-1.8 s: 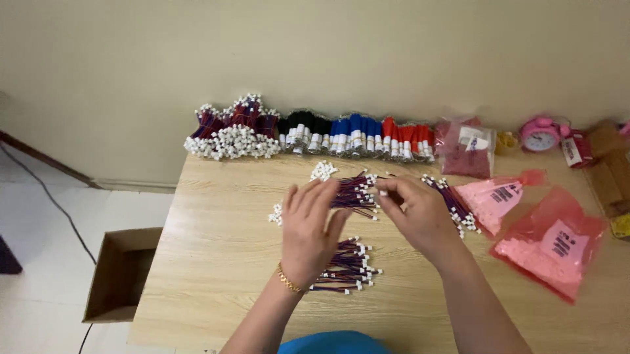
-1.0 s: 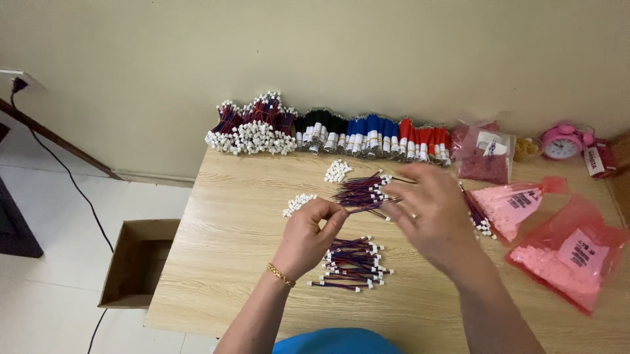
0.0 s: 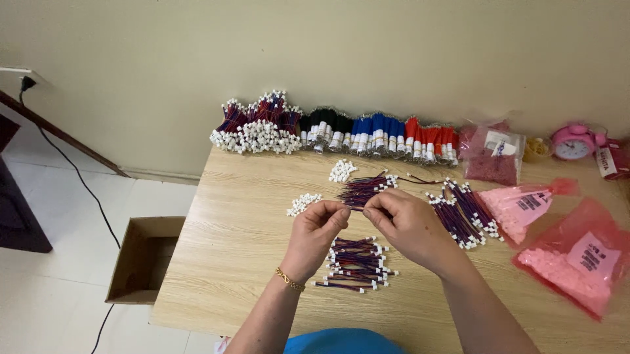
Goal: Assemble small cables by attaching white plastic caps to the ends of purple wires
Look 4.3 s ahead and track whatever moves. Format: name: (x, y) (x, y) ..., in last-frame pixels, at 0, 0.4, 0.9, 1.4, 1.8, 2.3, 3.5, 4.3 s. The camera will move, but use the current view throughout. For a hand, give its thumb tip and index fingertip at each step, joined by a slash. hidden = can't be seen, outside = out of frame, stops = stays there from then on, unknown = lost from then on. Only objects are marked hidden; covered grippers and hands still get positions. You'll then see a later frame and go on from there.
purple wire cable with white end: (357, 208) (359, 209) (359, 209) (366, 211) (367, 213) (372, 226) (374, 222) (378, 243)
small white plastic cap: hidden hidden hidden hidden hidden hidden (317, 223) (352, 236)
left hand: (347, 210)/(349, 210) (347, 209)/(348, 210) (345, 208)/(347, 208) (345, 209)/(351, 208) (344, 209)/(351, 212) (323, 218)/(329, 217) (320, 218)/(316, 216) (349, 240)/(350, 232)
right hand: (368, 212)/(367, 216) (369, 211)/(368, 216) (364, 209)/(358, 208) (362, 214)/(362, 216) (361, 216)/(363, 220) (361, 231)/(364, 231) (362, 227)/(364, 229) (363, 247)/(367, 249)

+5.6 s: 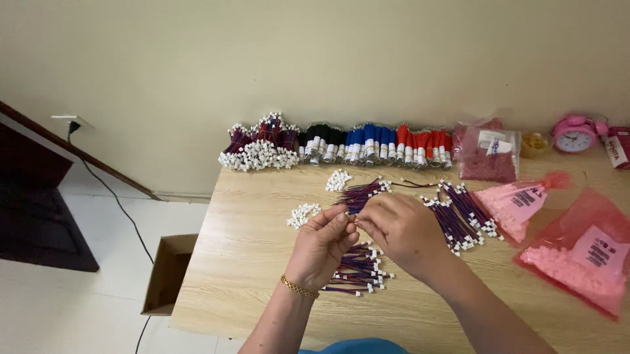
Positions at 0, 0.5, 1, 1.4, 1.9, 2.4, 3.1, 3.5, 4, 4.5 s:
purple wire cable with white end: (368, 218) (369, 228) (379, 232) (383, 234) (373, 236) (349, 277) hidden hidden hidden hidden
small white plastic cap: (348, 214) (349, 224) (358, 228) (361, 230) (354, 234) (323, 271) hidden hidden hidden hidden
purple wire cable with white end: hidden hidden hidden hidden hidden (369, 217) (376, 210) (365, 228) (370, 239) (368, 223)
left hand: (343, 217)/(347, 210) (344, 226)/(348, 218) (352, 231)/(355, 221) (356, 234)/(359, 225) (350, 237)/(353, 231) (322, 274)/(323, 270) (358, 227)/(353, 208) (373, 230)/(375, 219) (365, 236)/(374, 240) (358, 232)/(362, 232)
right hand: (361, 220)/(362, 218) (367, 226)/(371, 233) (380, 233)/(385, 240) (384, 231)/(389, 238) (365, 236)/(372, 241) (383, 231)/(391, 224) (388, 208)/(387, 200) (379, 224)/(376, 210) (374, 227)/(371, 223) (385, 211)/(382, 213)

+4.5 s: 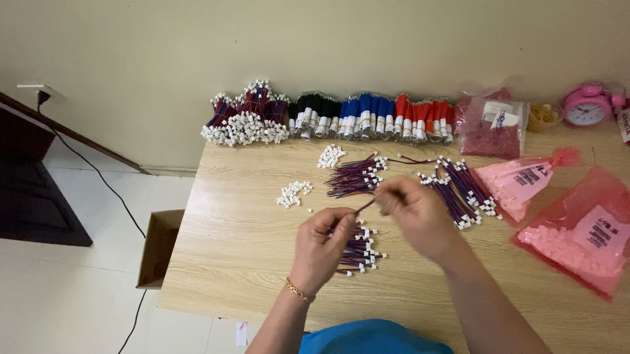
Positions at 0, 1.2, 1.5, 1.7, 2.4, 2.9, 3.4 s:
purple wire cable with white end: (362, 207) (355, 211) (355, 214) (352, 230) (360, 213) (356, 203) (365, 211)
small white plastic cap: (310, 210) (310, 210) (310, 210) (310, 210) (325, 207) (337, 204) (341, 210)
left hand: (350, 218)/(355, 217) (341, 214)/(343, 214) (336, 216)/(339, 217) (337, 232)/(338, 233) (311, 215)/(310, 213) (331, 204)/(335, 197) (336, 212)/(341, 204)
right hand: (381, 195)/(377, 197) (359, 210)/(356, 212) (352, 214)/(346, 210) (346, 232)/(348, 232) (348, 215)/(348, 217) (344, 205)/(345, 206) (353, 213)/(356, 215)

